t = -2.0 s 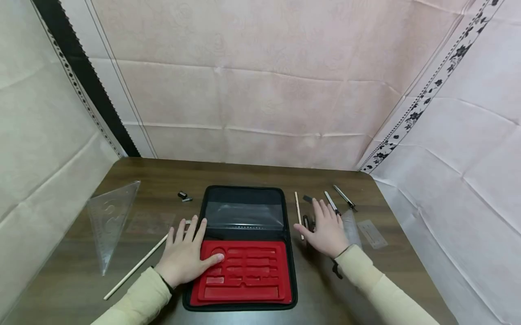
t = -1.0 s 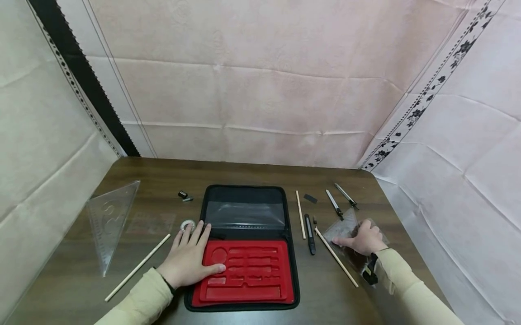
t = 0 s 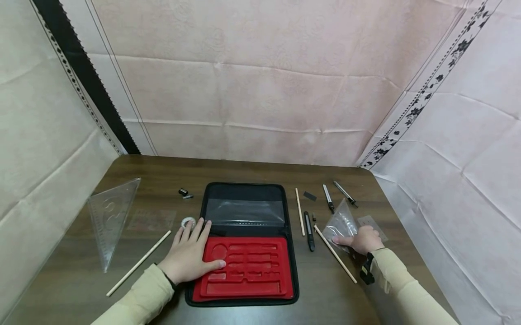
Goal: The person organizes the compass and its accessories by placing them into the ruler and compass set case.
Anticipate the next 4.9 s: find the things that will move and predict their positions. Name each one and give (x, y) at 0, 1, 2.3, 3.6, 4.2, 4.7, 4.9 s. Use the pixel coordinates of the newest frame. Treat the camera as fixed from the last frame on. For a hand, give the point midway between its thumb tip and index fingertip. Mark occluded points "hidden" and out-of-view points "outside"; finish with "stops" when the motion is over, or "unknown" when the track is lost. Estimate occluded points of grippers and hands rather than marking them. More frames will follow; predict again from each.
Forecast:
clear 45-degree set square: (343, 224) (349, 225) (261, 190) (249, 206) (265, 184) (264, 174) (260, 173)
right hand: (349, 239) (362, 230) (260, 205) (263, 196) (284, 183) (283, 179) (276, 176)

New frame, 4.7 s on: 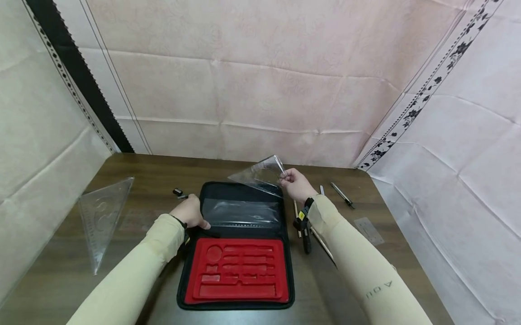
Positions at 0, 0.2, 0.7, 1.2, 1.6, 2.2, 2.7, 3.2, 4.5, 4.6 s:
clear 45-degree set square: (261, 175) (257, 173) (254, 166) (246, 189) (242, 194) (241, 208) (237, 208) (240, 213) stops
left hand: (200, 212) (203, 219) (201, 216) (201, 216) (199, 217) (199, 213) (199, 213) (200, 216) (134, 202) (113, 208)
right hand: (280, 180) (273, 177) (265, 170) (261, 185) (258, 185) (256, 200) (242, 191) (248, 196) (286, 194) (288, 195)

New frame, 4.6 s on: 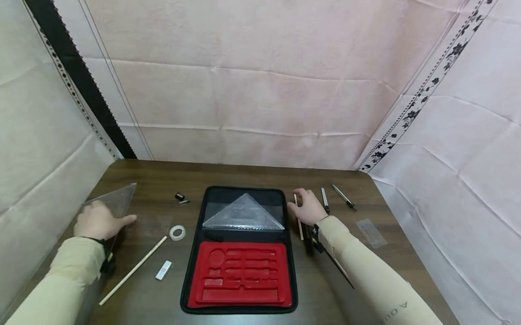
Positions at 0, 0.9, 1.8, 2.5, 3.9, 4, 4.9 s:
clear 30-60 set square: (107, 208) (111, 215) (138, 195) (207, 193) (247, 215) (248, 212) (276, 186)
left hand: (116, 213) (101, 228) (122, 198) (188, 196) (234, 221) (234, 221) (204, 221)
right hand: (289, 198) (295, 199) (297, 199) (292, 196) (257, 200) (259, 197) (280, 168)

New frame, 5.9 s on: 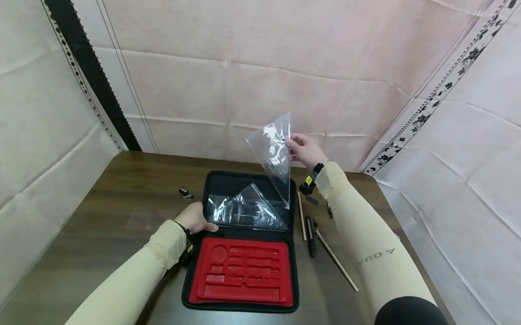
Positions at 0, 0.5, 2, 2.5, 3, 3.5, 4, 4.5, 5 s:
clear 30-60 set square: (275, 153) (259, 167) (226, 200) (223, 200) (224, 202) stops
right hand: (283, 140) (263, 151) (232, 189) (225, 187) (228, 192) (293, 191) (290, 202) (290, 203) (301, 201)

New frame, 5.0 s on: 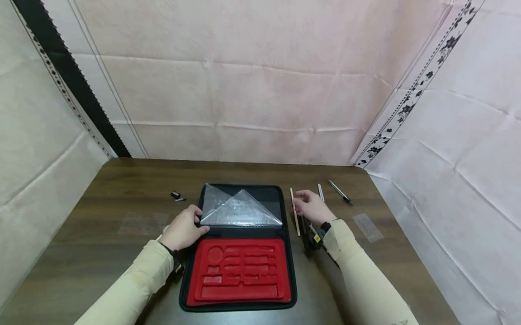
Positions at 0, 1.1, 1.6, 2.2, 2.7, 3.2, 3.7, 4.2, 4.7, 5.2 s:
small dark rectangular piece: (303, 195) (303, 195) (301, 196) (277, 184) (265, 196) hidden hidden hidden hidden hidden
small clear rectangular template: (368, 227) (368, 227) (368, 227) (368, 227) (368, 227) (368, 227) (368, 227) (365, 225) (359, 221) (338, 197)
right hand: (293, 197) (302, 199) (303, 198) (279, 183) (267, 197) (270, 197) (344, 208) (367, 227) (362, 223) (342, 191)

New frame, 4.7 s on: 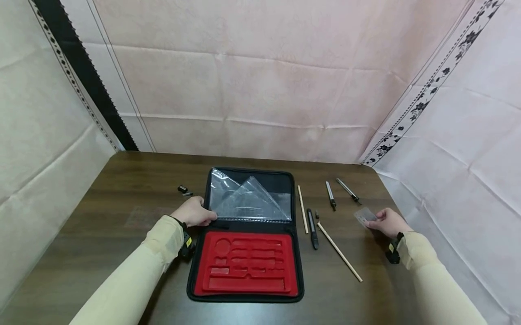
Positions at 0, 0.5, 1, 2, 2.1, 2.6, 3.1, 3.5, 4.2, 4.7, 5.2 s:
small clear rectangular template: (369, 220) (348, 195) (295, 179) (277, 188) (276, 189) (276, 196) (278, 200) stops
left hand: (210, 214) (209, 215) (209, 218) (209, 220) (208, 220) (208, 222) (208, 221) (208, 221) (208, 221) (207, 211) (155, 213)
right hand: (371, 222) (352, 190) (301, 172) (274, 179) (274, 180) (277, 190) (286, 193) (294, 187) (291, 195) stops

